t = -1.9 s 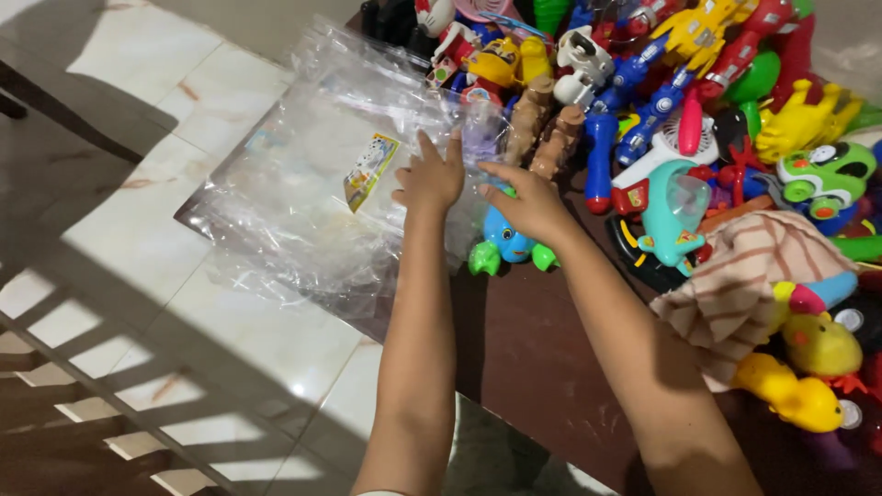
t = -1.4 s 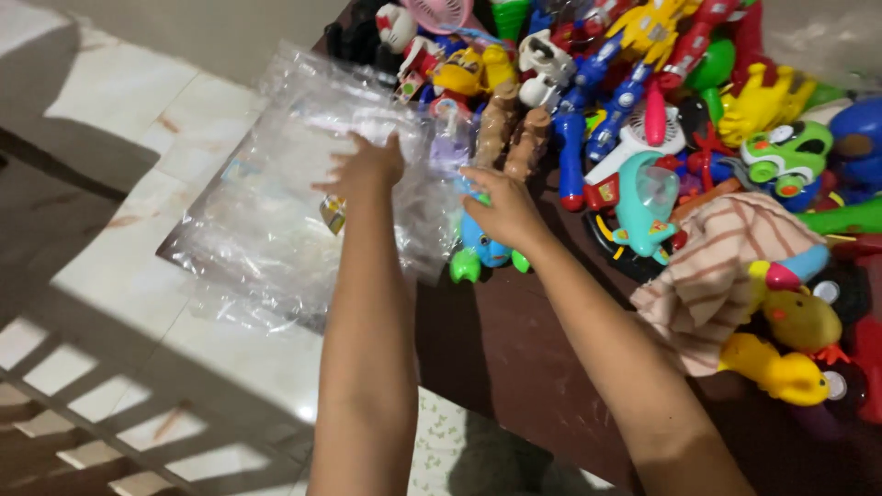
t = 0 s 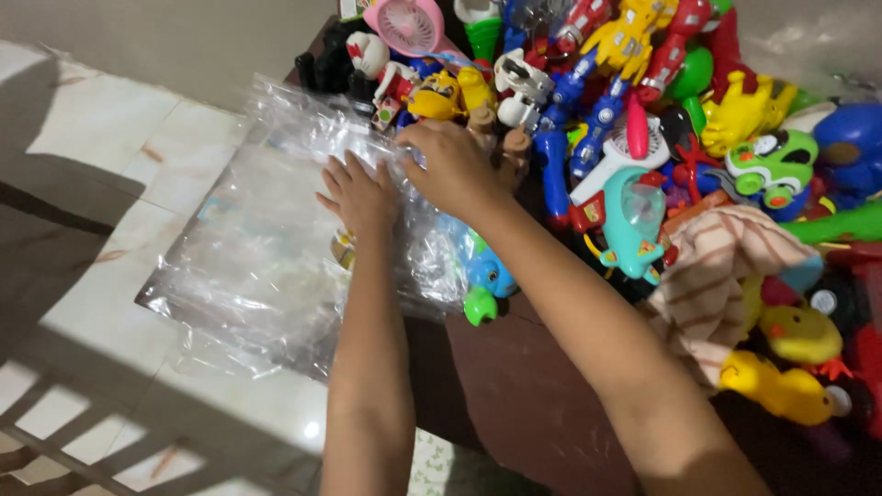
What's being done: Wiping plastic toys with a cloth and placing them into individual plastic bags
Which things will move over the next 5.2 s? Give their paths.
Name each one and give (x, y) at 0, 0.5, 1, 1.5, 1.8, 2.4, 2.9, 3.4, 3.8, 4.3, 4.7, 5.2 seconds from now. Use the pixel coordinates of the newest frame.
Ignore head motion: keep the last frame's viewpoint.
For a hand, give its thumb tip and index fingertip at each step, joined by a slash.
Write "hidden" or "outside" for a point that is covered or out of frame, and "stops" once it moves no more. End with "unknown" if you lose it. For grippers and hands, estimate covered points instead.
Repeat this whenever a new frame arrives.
clear plastic bag: (283, 200) (291, 191) (290, 179) (336, 100) (432, 41) (778, 115) (844, 141) outside outside (837, 196) (811, 170) (803, 164)
left hand: (382, 163)/(346, 154) (383, 185)/(350, 155) (384, 180)/(344, 155) (380, 171)/(339, 161) (374, 177)/(333, 163) (456, 126)/(439, 90) (609, 171)/(583, 127) (603, 146)/(582, 131) (651, 172)/(662, 162) (613, 181)/(618, 177) (579, 168)/(585, 182) (544, 195)/(607, 132)
right hand: (406, 162)/(399, 146) (367, 138)/(367, 135) (358, 123)/(369, 129) (436, 56)/(445, 47) outside/(565, 0) outside outside outside outside outside outside (800, 245)/(862, 243)

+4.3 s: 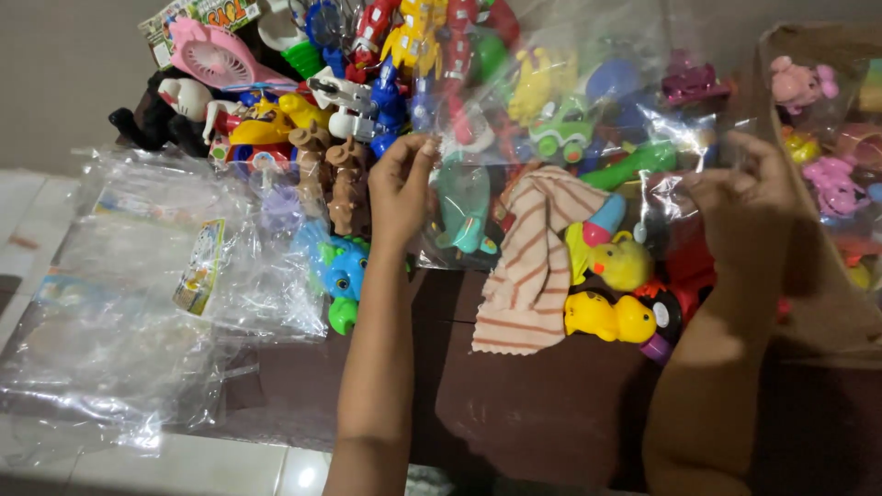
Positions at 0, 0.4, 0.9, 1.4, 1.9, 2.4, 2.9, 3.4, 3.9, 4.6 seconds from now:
clear plastic bag: (572, 124) (549, 105) (537, 100) (451, 101) (462, 108) (458, 106) (471, 106) (479, 102) (492, 104) (482, 100)
teal toy airplane with red wings: (463, 204) (463, 204) (463, 204) (463, 204) (469, 198) (522, 221) (526, 184) (508, 190) (506, 188) (490, 189)
left hand: (429, 150)/(435, 145) (390, 144)/(410, 156) (342, 174)/(416, 106) (338, 147)/(310, 122) (323, 149)/(288, 119) (301, 149)/(261, 129) (327, 146)/(321, 115) (357, 140)/(362, 100) (349, 138)/(378, 108) (331, 140)/(356, 92)
right hand: (698, 179)/(734, 140) (703, 177)/(728, 152) (592, 173)/(633, 160) (466, 251)/(488, 201) (479, 229)/(489, 202) (590, 279)/(582, 228) (580, 256)/(574, 209) (570, 261)/(564, 216) (552, 261)/(547, 225) (551, 263)/(551, 218)

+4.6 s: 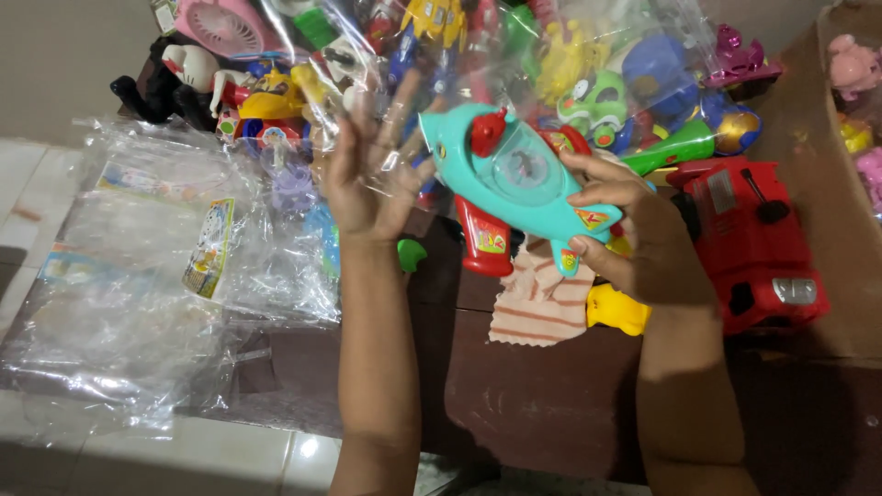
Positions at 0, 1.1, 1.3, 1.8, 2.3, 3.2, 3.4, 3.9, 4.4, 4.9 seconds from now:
clear plastic bag: (503, 76) (534, 86) (535, 87) (537, 84) (535, 85) (537, 81) (536, 81) (547, 84) (549, 86) (557, 89)
teal toy airplane with red wings: (517, 172) (534, 149) (528, 147) (515, 156) (491, 163) (478, 154) (474, 149) (494, 121) (492, 133) (519, 167)
left hand: (342, 119)/(368, 67) (415, 135)/(417, 103) (417, 137)/(416, 102) (421, 140)/(424, 106) (426, 134)/(421, 104) (431, 153)/(424, 104) (422, 153)/(417, 110) (430, 152)/(440, 101) (472, 170)/(437, 97) (491, 208)/(480, 121)
right hand: (575, 251)/(577, 204) (572, 203)/(572, 172) (569, 202)/(570, 165) (550, 214)/(552, 178) (523, 217)/(517, 203) (515, 219)/(517, 195) (511, 220)/(520, 192) (510, 205)/(519, 187) (601, 159)/(612, 128) (599, 164)/(597, 158)

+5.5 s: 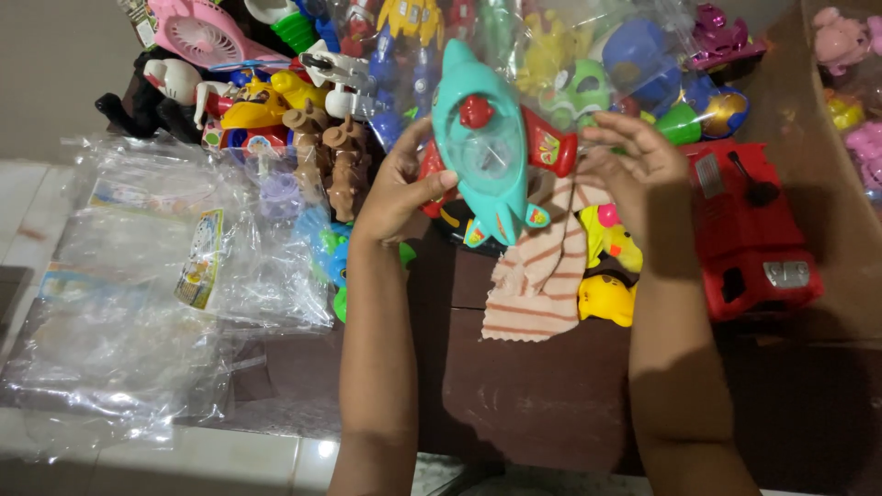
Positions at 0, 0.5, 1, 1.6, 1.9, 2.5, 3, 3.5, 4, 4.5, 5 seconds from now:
clear plastic bag: (531, 76) (532, 75) (530, 74) (526, 77) (530, 78) (558, 77) (567, 78) (574, 72) (538, 76) (521, 77) (559, 86)
teal toy airplane with red wings: (482, 142) (479, 130) (488, 137) (471, 105) (502, 109) (544, 84) (560, 78) (566, 78) (509, 93) (482, 103) (546, 83)
left hand: (456, 178)/(440, 115) (455, 172)/(432, 109) (463, 174)/(447, 117) (458, 154)/(420, 98) (485, 180)/(449, 95) (468, 167)/(466, 117) (465, 150)/(455, 154) (484, 180)/(475, 172) (452, 144)/(404, 82) (462, 150)/(435, 106) (469, 179)/(444, 103)
right hand: (594, 146)/(604, 112) (579, 156)/(588, 153) (553, 174)/(576, 116) (539, 201)/(556, 150) (528, 193)/(558, 146) (548, 169)/(579, 162) (559, 160)/(589, 159) (571, 150)/(588, 153) (518, 184)/(554, 158) (508, 186)/(540, 138) (587, 144)/(556, 151)

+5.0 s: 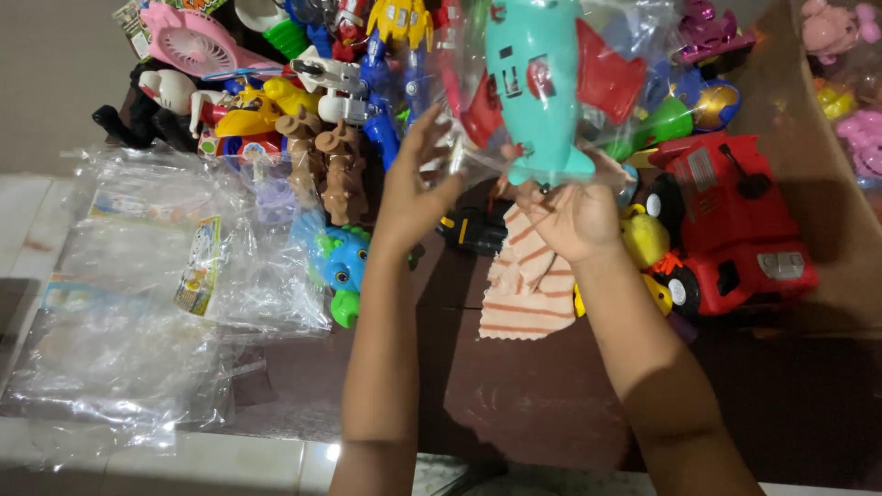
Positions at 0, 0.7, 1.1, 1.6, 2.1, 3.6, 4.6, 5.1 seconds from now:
clear plastic bag: (551, 83) (560, 84) (560, 84) (567, 85) (561, 81) (469, 102) (557, 85) (574, 86)
teal toy airplane with red wings: (537, 80) (564, 73) (563, 70) (570, 74) (543, 74) (439, 122) (553, 71) (567, 68)
left hand: (465, 178)/(438, 103) (481, 171)/(484, 164) (492, 183)/(489, 197) (493, 185)/(488, 187) (493, 172)/(472, 184) (497, 150)/(495, 111) (486, 138)/(432, 108) (513, 192)/(501, 202)
right hand: (580, 140)/(549, 147) (591, 140)/(574, 141) (587, 142)/(577, 141) (583, 153)/(569, 147) (534, 156)/(585, 109) (482, 210)/(488, 192) (561, 150)/(589, 110) (571, 146)/(602, 107)

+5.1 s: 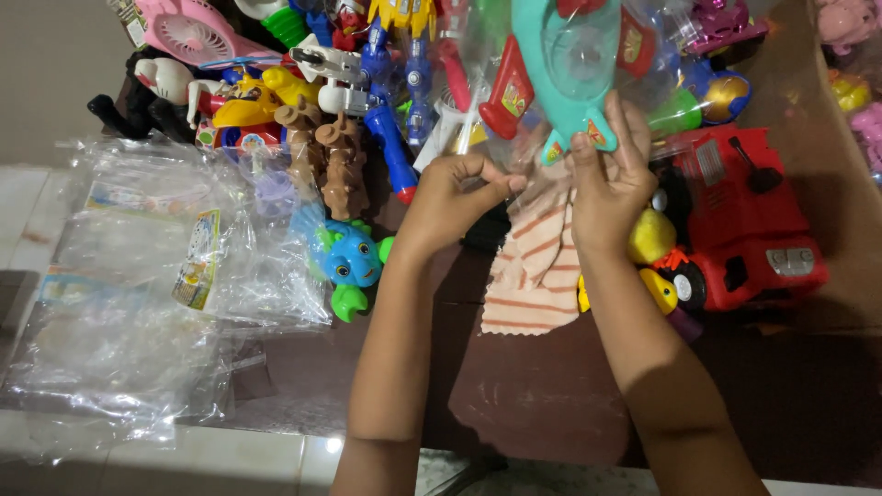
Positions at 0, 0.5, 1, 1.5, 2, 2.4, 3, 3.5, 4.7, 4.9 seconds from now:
clear plastic bag: (579, 76) (553, 77) (532, 78) (472, 114) (453, 114) (485, 108) (506, 98) (510, 93) (531, 85) (531, 86)
teal toy airplane with red wings: (572, 58) (539, 63) (518, 69) (424, 125) (431, 132) (452, 107) (475, 99) (495, 83) (528, 68) (515, 66)
left hand: (516, 186)/(503, 197) (489, 137)/(435, 77) (505, 147)/(446, 93) (517, 135)/(500, 89) (568, 166)/(555, 173) (600, 197)/(601, 186) (425, 125)/(372, 87) (441, 122)/(372, 81) (517, 166)/(498, 130) (502, 150)/(486, 120)
right hand: (575, 138)/(608, 98) (552, 148)/(580, 104) (532, 161)/(553, 123) (492, 196)/(496, 163) (512, 204)/(515, 178) (530, 180)/(521, 155) (511, 178)/(521, 153) (523, 164)/(537, 134) (531, 159)/(562, 117) (528, 159)/(554, 112)

